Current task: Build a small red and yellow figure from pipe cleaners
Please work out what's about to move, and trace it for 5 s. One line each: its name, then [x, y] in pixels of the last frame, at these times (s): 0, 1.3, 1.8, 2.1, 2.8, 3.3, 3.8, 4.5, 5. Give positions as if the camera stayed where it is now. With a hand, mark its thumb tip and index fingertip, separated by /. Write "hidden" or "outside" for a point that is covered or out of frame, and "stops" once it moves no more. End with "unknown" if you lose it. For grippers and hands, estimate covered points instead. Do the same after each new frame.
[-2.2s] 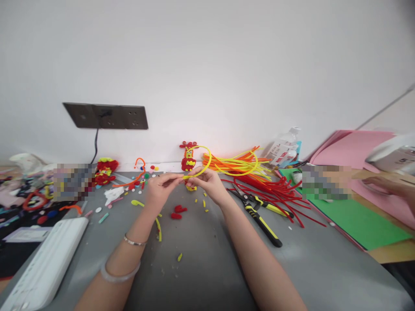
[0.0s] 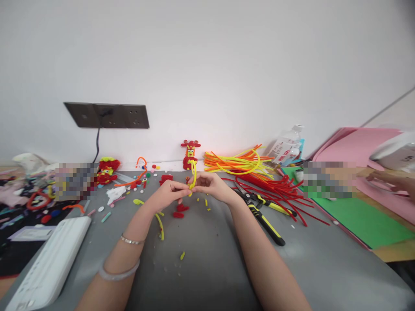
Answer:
yellow pipe cleaner: [195, 176] [198, 168] [198, 168] [196, 170] [200, 170] [199, 169] [205, 170] [214, 175] [216, 181]
left hand: [192, 192]/[191, 199] [192, 183]/[192, 181] [192, 183]/[191, 180] [192, 183]/[189, 184] [192, 184]/[190, 186] [196, 187]/[192, 189] [196, 189]/[193, 188] [194, 183]/[188, 184] [191, 181]/[188, 179]
right hand: [191, 191]/[191, 185] [194, 174]/[196, 175] [195, 174]/[197, 173] [191, 180]/[195, 177] stops

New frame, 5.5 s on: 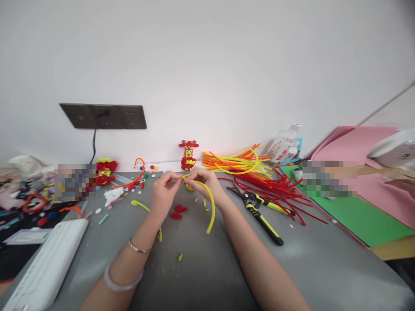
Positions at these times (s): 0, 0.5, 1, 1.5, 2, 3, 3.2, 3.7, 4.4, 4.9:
yellow pipe cleaner: [207, 188] [209, 183] [207, 184] [205, 186] [203, 188] [206, 183] [205, 183] [209, 181] [202, 176] [204, 171]
left hand: [182, 179]/[181, 180] [184, 177]/[184, 177] [186, 177]/[187, 175] [187, 180]/[188, 179] [185, 177]/[184, 180] [184, 177]/[183, 179] [185, 178]/[184, 181] [187, 179]/[186, 183] [193, 194]/[187, 185] [192, 186]/[191, 183]

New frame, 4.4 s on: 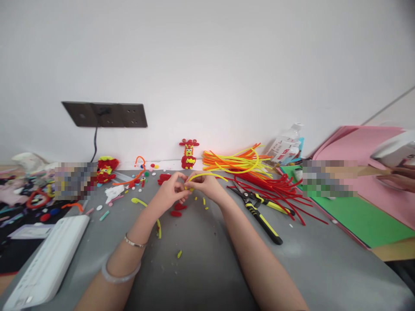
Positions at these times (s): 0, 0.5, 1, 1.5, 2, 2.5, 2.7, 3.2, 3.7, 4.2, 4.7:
left hand: [193, 192]/[187, 183] [192, 185]/[191, 182] [186, 178]/[183, 181] [185, 175]/[187, 179] [184, 174]/[184, 178] [187, 178]/[186, 176] [187, 179]/[184, 176] [191, 190]/[186, 184] [194, 195]/[187, 188] [189, 182]/[187, 182] [187, 179]/[184, 174]
right hand: [184, 184]/[188, 184] [188, 174]/[191, 175] [184, 178]/[184, 180] [187, 176]/[189, 176] [187, 175]/[191, 176] [189, 174]/[195, 174] [189, 175]/[194, 174] [189, 182]/[194, 181] [185, 185]/[187, 186] [186, 176]/[189, 180] [190, 176]/[191, 177]

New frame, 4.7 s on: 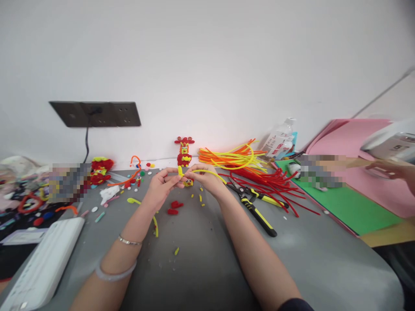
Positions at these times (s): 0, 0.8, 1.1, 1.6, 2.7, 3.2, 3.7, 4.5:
yellow pipe cleaner: [198, 171] [198, 174] [193, 174] [190, 169] [188, 175] stops
left hand: [182, 177]/[179, 172] [187, 184]/[187, 183] [189, 194]/[188, 196] [183, 182]/[181, 183] [185, 187]/[184, 189] [180, 176]/[179, 177] [185, 184]/[184, 185] [183, 182]/[181, 185]
right hand: [185, 174]/[186, 175] [187, 180]/[189, 178] [184, 184]/[187, 185] [180, 176]/[185, 175] [182, 177]/[184, 179] [182, 173]/[186, 177] [185, 178]/[187, 179] [182, 176]/[186, 179]

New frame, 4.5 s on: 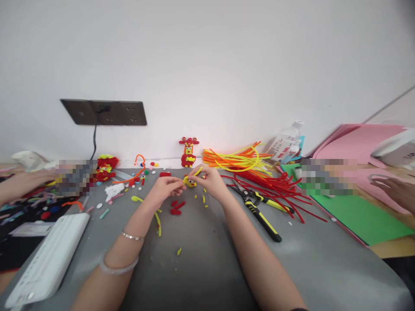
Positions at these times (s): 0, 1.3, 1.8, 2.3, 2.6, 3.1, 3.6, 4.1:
yellow pipe cleaner: [193, 175] [192, 184] [192, 176] [189, 174] [188, 175] [187, 176] [188, 175] [191, 184]
left hand: [188, 183]/[185, 185] [191, 194]/[189, 196] [188, 182]/[188, 184] [188, 179]/[186, 180] [189, 177]/[187, 180] [189, 177]/[187, 179] [189, 177]/[186, 178] [194, 189]/[191, 192]
right hand: [187, 176]/[190, 179] [188, 182]/[191, 181] [188, 174]/[190, 176] [191, 172]/[192, 173] [188, 175]/[191, 176] [190, 178]/[191, 180] [191, 179]/[190, 181] [191, 184]/[192, 184]

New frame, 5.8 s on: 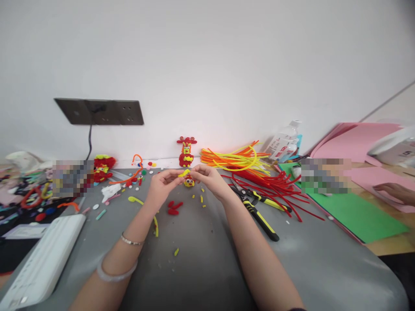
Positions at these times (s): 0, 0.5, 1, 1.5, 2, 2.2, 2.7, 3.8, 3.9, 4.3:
yellow pipe cleaner: [185, 174] [185, 182] [186, 180] [187, 183] [187, 184] [185, 175] [186, 179] [186, 187] [186, 189] [192, 179]
left hand: [185, 179]/[185, 173] [184, 186]/[185, 184] [181, 182]/[183, 180] [183, 185]/[184, 184] [184, 184]/[185, 186] [180, 175]/[181, 173] [183, 177]/[181, 177] [184, 183]/[183, 185] [184, 184]/[183, 186] [180, 175]/[180, 174]
right hand: [189, 173]/[190, 176] [188, 179]/[188, 181] [188, 178]/[189, 180] [189, 181]/[190, 181] [189, 182]/[189, 182] [189, 174]/[190, 174] [189, 176]/[190, 177] [189, 190]/[190, 188] [188, 191]/[189, 190] [193, 179]/[194, 177]

